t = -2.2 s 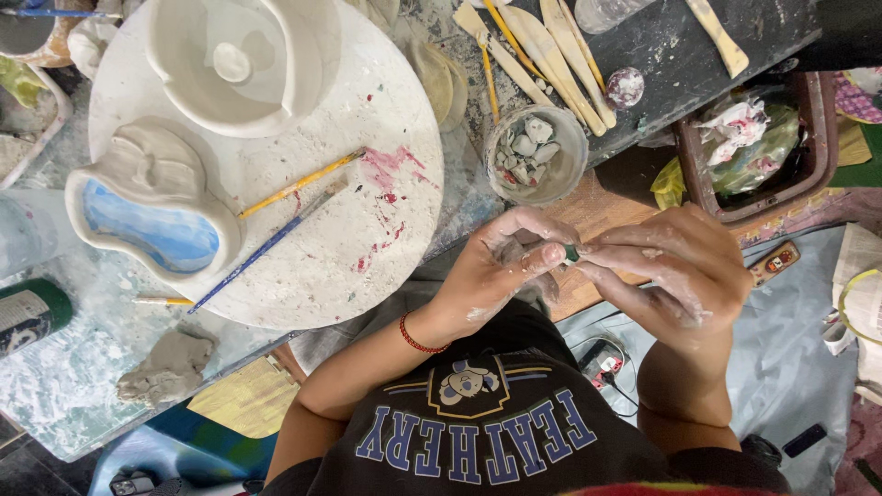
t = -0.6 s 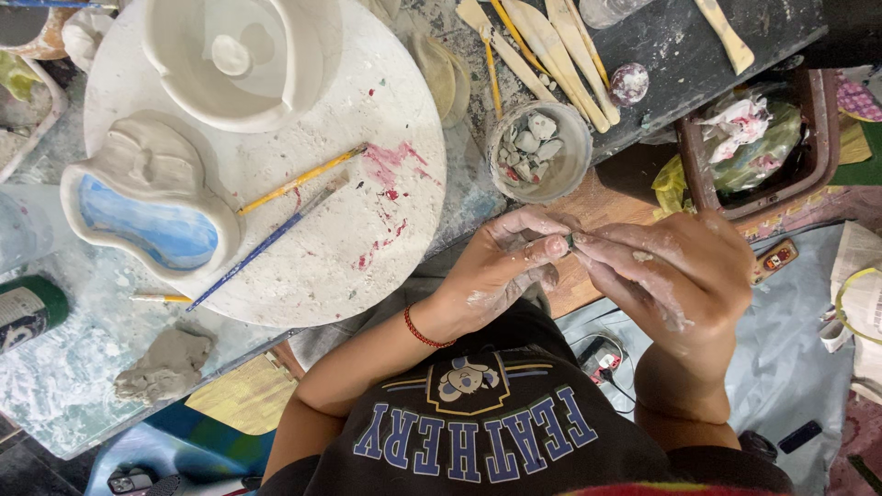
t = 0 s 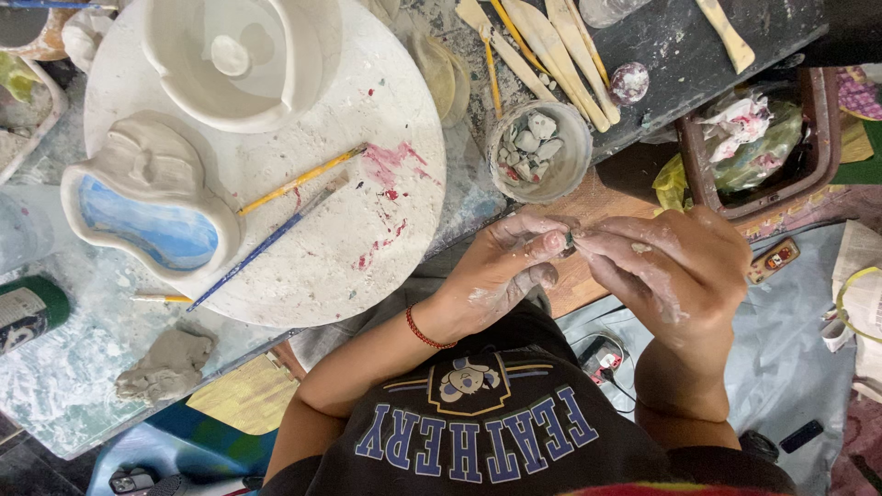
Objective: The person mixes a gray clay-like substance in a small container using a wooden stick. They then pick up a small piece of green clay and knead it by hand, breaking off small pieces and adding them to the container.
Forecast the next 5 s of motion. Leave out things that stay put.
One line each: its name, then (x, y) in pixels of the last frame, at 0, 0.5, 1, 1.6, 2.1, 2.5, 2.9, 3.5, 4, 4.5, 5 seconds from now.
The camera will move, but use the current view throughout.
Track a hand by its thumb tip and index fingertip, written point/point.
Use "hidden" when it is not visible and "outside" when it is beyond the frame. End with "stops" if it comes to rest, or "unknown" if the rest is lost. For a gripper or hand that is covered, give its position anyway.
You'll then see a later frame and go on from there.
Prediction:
small green and gray clay piece: (569, 240) (565, 237) (568, 233) (567, 230) (568, 229) (571, 229) (572, 235) (566, 240) (576, 241) (580, 244) (572, 260)
left hand: (550, 241)/(563, 234) (548, 237)/(563, 229) (551, 237)/(563, 227) (549, 236)/(566, 222) (549, 235)/(566, 223) (561, 247)/(569, 215) (564, 252)/(567, 227) (554, 251)/(558, 228) (560, 256)/(569, 234) (572, 260)/(578, 237) (578, 278)/(571, 254)
right hand: (572, 244)/(589, 242) (572, 242)/(589, 243) (574, 233)/(592, 244) (567, 239)/(585, 237) (570, 237)/(586, 234) (579, 231)/(593, 229) (575, 250)/(593, 236) (572, 247)/(584, 243) (595, 232)/(613, 236) (599, 247)/(613, 244) (574, 277)/(593, 259)

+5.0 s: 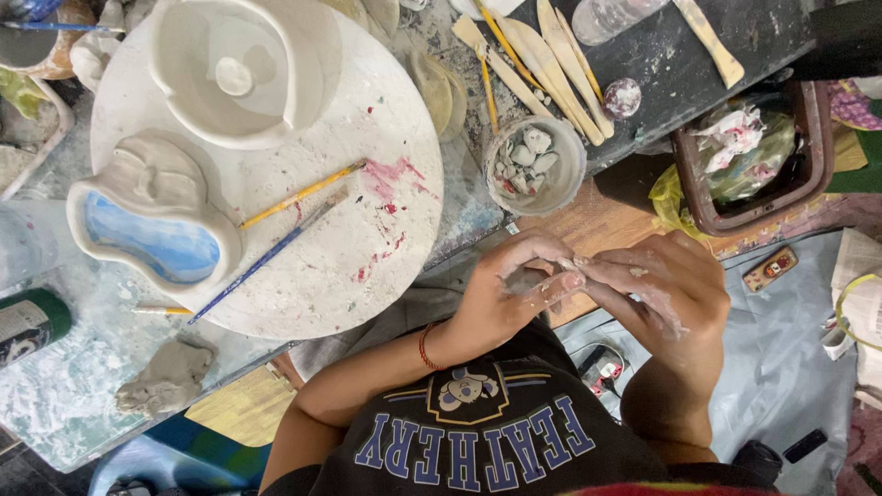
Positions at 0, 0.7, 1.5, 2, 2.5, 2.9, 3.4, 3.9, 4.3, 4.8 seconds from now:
flat pale gray clay piece: hidden hidden (545, 188) (543, 227) (541, 224) (540, 223) (542, 225) (545, 221) (556, 237) hidden
left hand: (574, 283)/(567, 260) (508, 243)/(491, 198) (520, 242)/(507, 193) (527, 242)/(537, 214) (528, 236)/(530, 212) (527, 236)/(531, 212) (530, 238)/(532, 202) (533, 235)/(544, 199) (546, 242)/(567, 216) (411, 325)/(406, 287)
right hand: (570, 281)/(588, 263) (532, 180)/(540, 167) (553, 198)/(564, 179) (536, 240)/(556, 227) (550, 229)/(559, 229) (557, 232)/(559, 223) (555, 235)/(559, 226) (557, 224)/(566, 231) (563, 240)/(576, 227) (470, 231)/(450, 209)

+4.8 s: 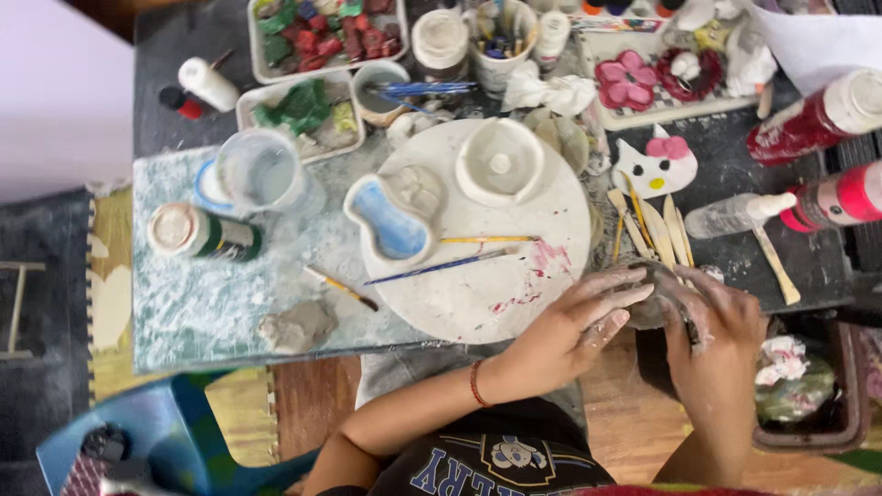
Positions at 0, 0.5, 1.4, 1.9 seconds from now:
left hand: (631, 329)/(654, 301) (417, 156)/(398, 144) (368, 84)/(368, 86) (371, 94)/(375, 97)
right hand: (669, 308)/(670, 285) (492, 182)/(501, 164) (396, 93)/(399, 86) (419, 129)/(427, 108)

